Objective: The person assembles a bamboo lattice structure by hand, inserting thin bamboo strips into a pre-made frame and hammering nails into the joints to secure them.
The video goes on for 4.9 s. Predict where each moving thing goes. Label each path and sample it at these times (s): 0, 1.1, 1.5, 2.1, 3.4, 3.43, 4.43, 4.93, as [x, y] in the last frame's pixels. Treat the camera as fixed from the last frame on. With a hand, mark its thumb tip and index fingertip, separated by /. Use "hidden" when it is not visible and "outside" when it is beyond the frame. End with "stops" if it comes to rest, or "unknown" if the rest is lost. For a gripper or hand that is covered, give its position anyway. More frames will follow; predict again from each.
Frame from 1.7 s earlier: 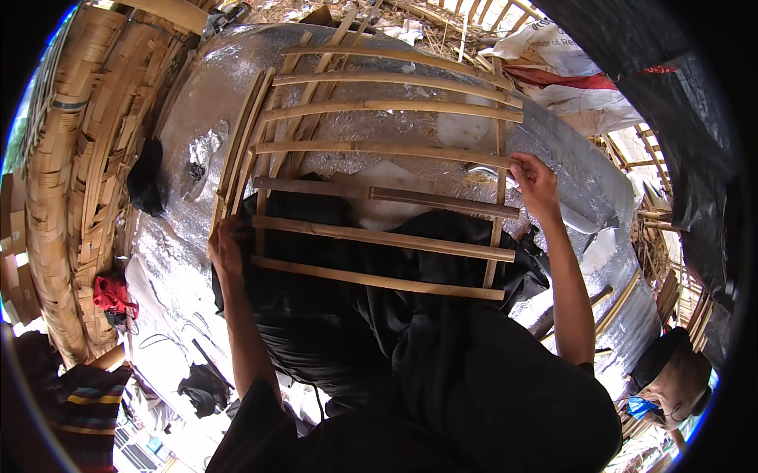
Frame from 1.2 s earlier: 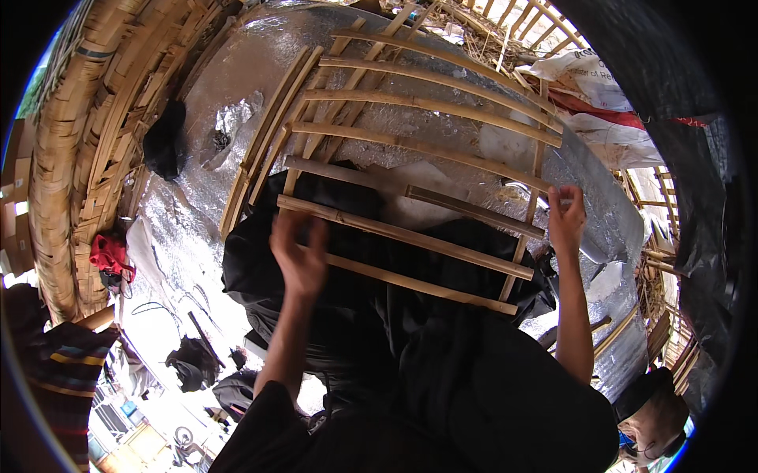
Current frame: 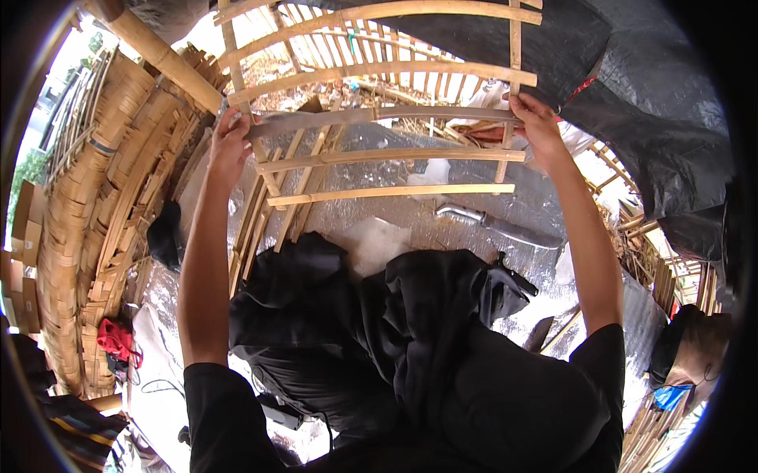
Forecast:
bamboo lattice frame: [379, 89] [401, 159] [395, 187] [377, 226] stops
left hand: [251, 119]/[253, 112] [266, 190]/[271, 178] [265, 213]/[268, 203] [271, 238]/[270, 234] [467, 239]/[466, 222] [466, 239]/[467, 223] [461, 234]/[462, 218] [461, 231]/[460, 215]
right hand: [512, 101]/[504, 102] [537, 167]/[526, 181] [521, 193]/[516, 190] [474, 226]/[475, 229] [492, 242]/[487, 223] [492, 244]/[486, 225] [481, 243]/[481, 228] [484, 231]/[487, 227]

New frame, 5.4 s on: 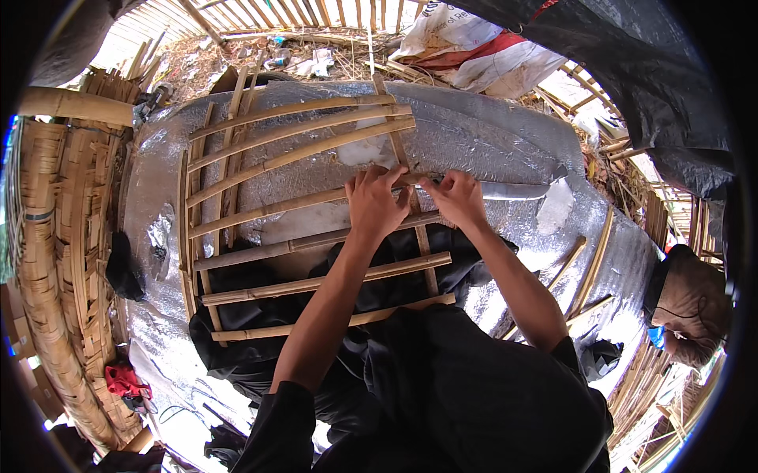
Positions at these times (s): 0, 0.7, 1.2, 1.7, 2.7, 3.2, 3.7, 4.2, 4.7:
left hand: [407, 188]/[402, 167] [435, 248]/[422, 217] [436, 251]/[422, 219] [437, 253]/[422, 219] [417, 197]/[409, 172] [413, 194]/[408, 176] [410, 189]/[407, 176] [409, 189]/[408, 178] [424, 198]/[414, 186]
right hand: [424, 183]/[444, 194] [427, 180]/[427, 171] [427, 182]/[426, 171] [430, 183]/[426, 173] [426, 183]/[424, 172] [441, 193]/[435, 176] [507, 188]/[508, 176] [475, 219]/[475, 197] [287, 203]/[288, 197]

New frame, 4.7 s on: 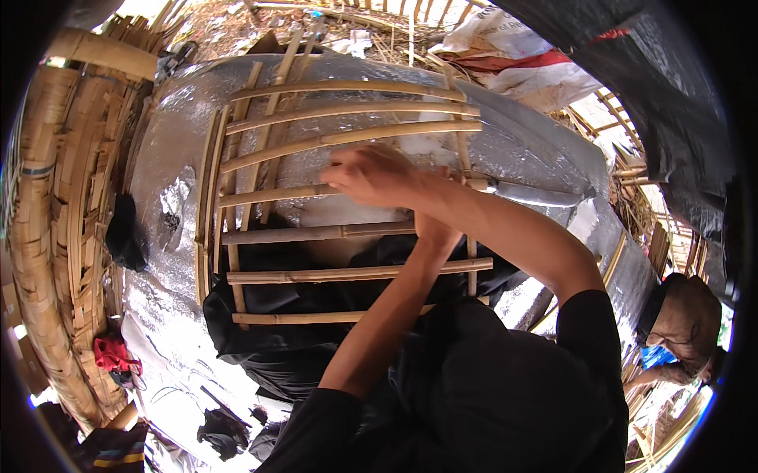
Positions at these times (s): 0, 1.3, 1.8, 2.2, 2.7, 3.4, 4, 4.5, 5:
bamboo lattice frame: [346, 199] [352, 194] [363, 193] stops
left hand: [471, 198]/[463, 185] [469, 193]/[464, 180] [455, 189]/[455, 178] stops
right hand: [339, 183]/[341, 177] [465, 146]/[468, 143] [478, 178]/[478, 170] [476, 181]/[477, 175] [482, 171]/[481, 167] [517, 164]/[517, 155] [497, 202]/[501, 201] [491, 186]/[486, 179] [475, 176]/[471, 169]

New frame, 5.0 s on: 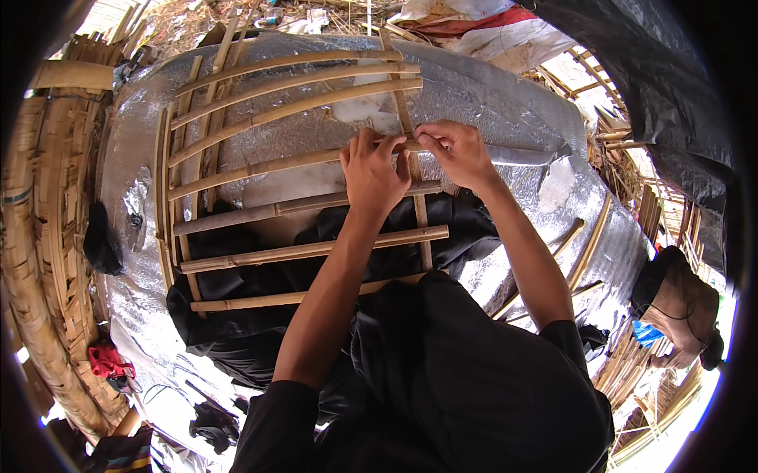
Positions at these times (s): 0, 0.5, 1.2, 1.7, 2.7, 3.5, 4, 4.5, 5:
left hand: [403, 153]/[403, 140] [404, 152]/[404, 136] [404, 149]/[412, 128] [403, 153]/[408, 130] [403, 156]/[409, 140] [438, 221]/[429, 191] [406, 153]/[405, 141] unknown
right hand: [422, 137]/[417, 130] [441, 128]/[436, 123] [432, 156]/[435, 142] [432, 165]/[437, 151] [434, 144]/[427, 132] [420, 152]/[415, 141] [421, 150]/[411, 142] [429, 129]/[428, 120] [421, 138]/[425, 132]

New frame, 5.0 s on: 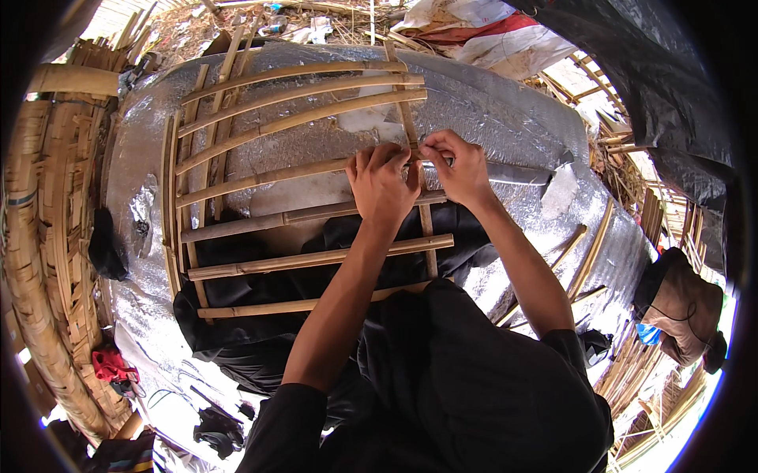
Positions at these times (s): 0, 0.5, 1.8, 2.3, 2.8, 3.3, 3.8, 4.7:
small black claw hammer: hidden hidden [490, 207] [465, 155] [445, 155] [468, 139] [423, 122] [432, 128]
right hand: [425, 148]/[429, 142] [425, 152]/[428, 146] [497, 224]/[499, 201] [459, 171]/[468, 166] [444, 170]/[457, 156] [456, 159]/[471, 154] [416, 143]/[431, 134] [418, 146]/[430, 143]

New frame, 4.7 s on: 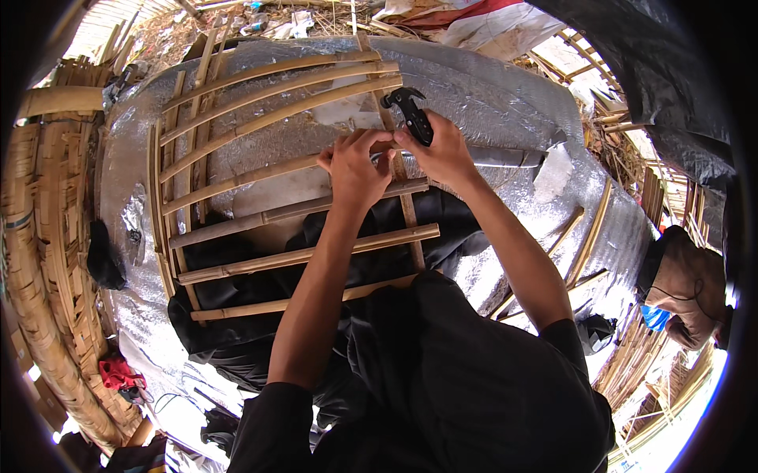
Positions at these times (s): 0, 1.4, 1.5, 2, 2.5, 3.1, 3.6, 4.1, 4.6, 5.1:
small black claw hammer: [411, 114] [451, 117] [437, 143] [463, 126] [437, 144] [437, 137] [427, 143] [449, 131] [429, 133] [429, 145]
left hand: [388, 153]/[390, 140] [390, 148]/[375, 134] [392, 147]/[378, 132] [392, 146]/[375, 131] [391, 148]/[375, 132] [382, 149]/[374, 133] [379, 149]/[375, 138] [380, 148]/[379, 141] [381, 149]/[378, 141] [386, 153]/[384, 143]
right hand: [397, 134]/[410, 129] [437, 146]/[460, 138] [429, 164]/[449, 150] [447, 149]/[462, 147] [436, 169]/[453, 158] [438, 160]/[456, 157] [432, 168]/[450, 156] [443, 164]/[451, 164] [437, 151]/[451, 160] [435, 164]/[443, 169]

